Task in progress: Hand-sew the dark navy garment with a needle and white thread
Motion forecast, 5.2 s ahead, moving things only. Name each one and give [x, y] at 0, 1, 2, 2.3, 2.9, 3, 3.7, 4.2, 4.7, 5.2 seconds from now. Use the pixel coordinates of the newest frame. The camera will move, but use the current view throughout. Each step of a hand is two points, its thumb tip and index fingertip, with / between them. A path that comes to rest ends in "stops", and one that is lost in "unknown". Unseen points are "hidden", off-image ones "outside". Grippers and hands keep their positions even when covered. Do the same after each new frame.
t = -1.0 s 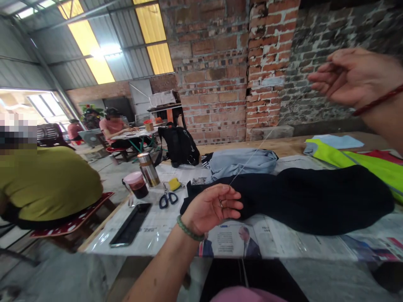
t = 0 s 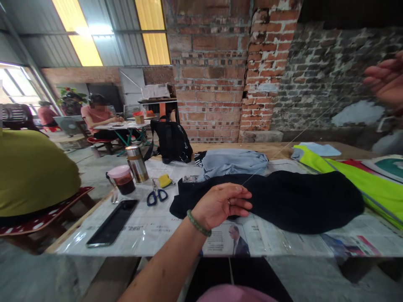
needle with white thread: [305, 129] [284, 193] [269, 214] [271, 211] [279, 204] [281, 201] [279, 197] [277, 199] [278, 197] [270, 200]
left hand: [242, 190]/[246, 192] [265, 255]/[276, 262] [266, 256]/[277, 262] [265, 255]/[274, 256] [257, 261]/[265, 265] [259, 267]/[267, 270] [253, 226]/[254, 222] [263, 222]/[272, 224] [247, 216]/[247, 219] [262, 218]/[262, 222]
right hand: [399, 58]/[384, 69] [288, 217]/[277, 210] [279, 220]/[279, 228] [282, 218]/[282, 225] [291, 211]/[296, 221] [293, 208]/[298, 217] [297, 205]/[303, 213] [294, 205]/[297, 212] [288, 199]/[288, 199] [276, 205]/[270, 205]

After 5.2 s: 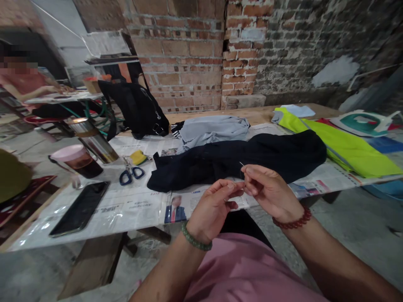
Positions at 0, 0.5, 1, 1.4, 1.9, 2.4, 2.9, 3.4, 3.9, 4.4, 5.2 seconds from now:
needle with white thread: [242, 165] [241, 170] [248, 164] [252, 160] [252, 160] [228, 195] [231, 198] [235, 191] [232, 198] stops
left hand: [234, 185]/[233, 188] [231, 186]/[230, 189] [229, 196]/[229, 196] [226, 198]/[224, 199] [224, 196]/[224, 196] [227, 201]/[230, 203] [226, 199]/[225, 199] [221, 194]/[226, 195] [228, 202]/[227, 192] [224, 197]/[225, 202] [224, 200]/[226, 193]
right hand: [248, 169]/[242, 170] [242, 176]/[238, 175] [250, 169]/[247, 168] [255, 163]/[252, 163] [255, 162]/[251, 160] [238, 199]/[225, 194] [233, 198]/[233, 201] [237, 191]/[237, 196] [235, 198]/[235, 202] [236, 199]/[237, 203] [237, 197]/[237, 200]

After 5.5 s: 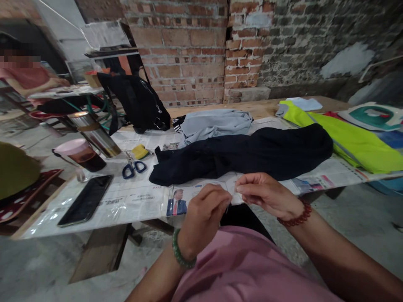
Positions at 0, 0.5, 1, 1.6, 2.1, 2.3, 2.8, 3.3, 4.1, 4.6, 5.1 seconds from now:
needle with white thread: [234, 193] [233, 199] [234, 199] [258, 129] [258, 100] [252, 101] [259, 91] [265, 84] [232, 124] [212, 146] [211, 146]
dark navy garment: [244, 153] [244, 153] [244, 153] [244, 153] [244, 153] [244, 153] [244, 153] [244, 153] [244, 153] [234, 148] [237, 151]
left hand: [226, 200]/[233, 200] [229, 204]/[238, 205] [229, 203]/[239, 205] [199, 189]/[198, 189] [195, 197]/[193, 195] [195, 199]/[192, 197] [191, 200]/[189, 199] [192, 199]/[191, 199] [196, 151]/[200, 148] [205, 154]/[208, 153] [222, 168]/[217, 172]
right hand: [236, 190]/[236, 193] [234, 199]/[235, 202] [235, 195]/[235, 200] [257, 132]/[256, 127] [257, 100]/[256, 103] [255, 92]/[254, 96] [271, 81]/[268, 87] [270, 75]/[270, 82] [234, 120]/[231, 120] [215, 145]/[212, 147] [213, 146]/[211, 148]

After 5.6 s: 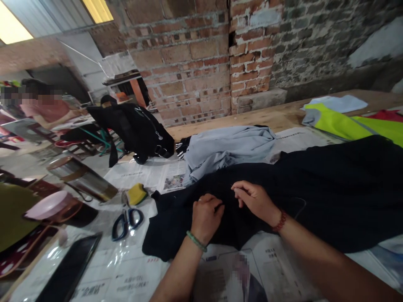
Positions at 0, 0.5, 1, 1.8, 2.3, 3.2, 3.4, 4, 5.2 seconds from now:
needle with white thread: [232, 189] hidden hidden [261, 181] [248, 199] [252, 203] [232, 218] [234, 214] [231, 207]
dark navy garment: [274, 195] [269, 197] [260, 200] [270, 205] [278, 204] [279, 202] [278, 203] [273, 201] [271, 195]
left hand: [220, 207]/[224, 203] [226, 205]/[230, 204] [220, 234]/[221, 238] [157, 215]/[164, 212] [178, 235]/[188, 219] [229, 210]/[230, 212] [227, 209]/[228, 212] [230, 215]/[232, 213] [229, 218]/[236, 218]
right hand: [236, 189]/[231, 191] [248, 239]/[248, 242] [241, 206]/[241, 207] [266, 182]/[261, 177] [253, 200]/[249, 199] [256, 210]/[250, 205] [241, 225]/[237, 226] [241, 222]/[237, 224] [236, 201]/[235, 208]

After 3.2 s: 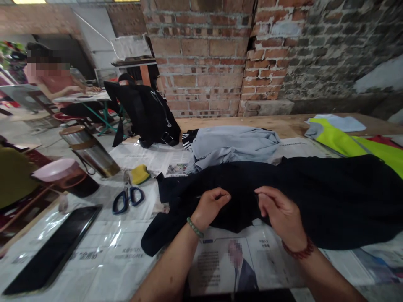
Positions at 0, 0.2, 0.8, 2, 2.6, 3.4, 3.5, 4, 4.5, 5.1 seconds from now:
needle with white thread: [256, 192] [234, 204] [235, 202] [234, 195] [238, 196] [240, 151] [244, 139] [258, 117] [242, 147] [229, 194]
dark navy garment: [277, 197] [277, 198] [273, 195] [273, 189] [274, 188] [274, 192] [274, 193] [275, 195] [274, 195] [275, 192]
right hand: [259, 198]/[253, 194] [242, 211]/[237, 212] [240, 210]/[236, 212] [240, 189]/[237, 197] [239, 188]/[239, 195] [243, 141]/[242, 140] [246, 133]/[245, 132] [262, 109]/[259, 109] [239, 142]/[235, 142] [236, 191]/[228, 196]

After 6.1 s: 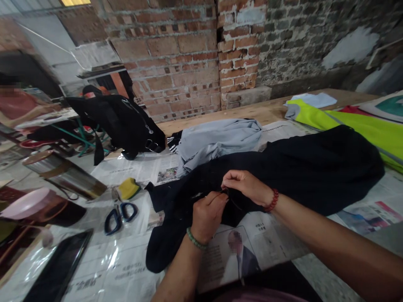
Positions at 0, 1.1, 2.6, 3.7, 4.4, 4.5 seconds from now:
needle with white thread: [223, 190] [223, 196] [223, 193] [225, 189] [215, 158] [216, 152]
left hand: [226, 201]/[232, 197] [222, 196]/[222, 199] [220, 196]/[220, 197] [228, 204]/[226, 203] [226, 203]/[224, 199] [226, 203]/[224, 198]
right hand: [223, 183]/[224, 186] [229, 201]/[225, 197] [254, 209]/[258, 210] [221, 176]/[223, 178] [214, 139]/[215, 139] [215, 134]/[216, 133]

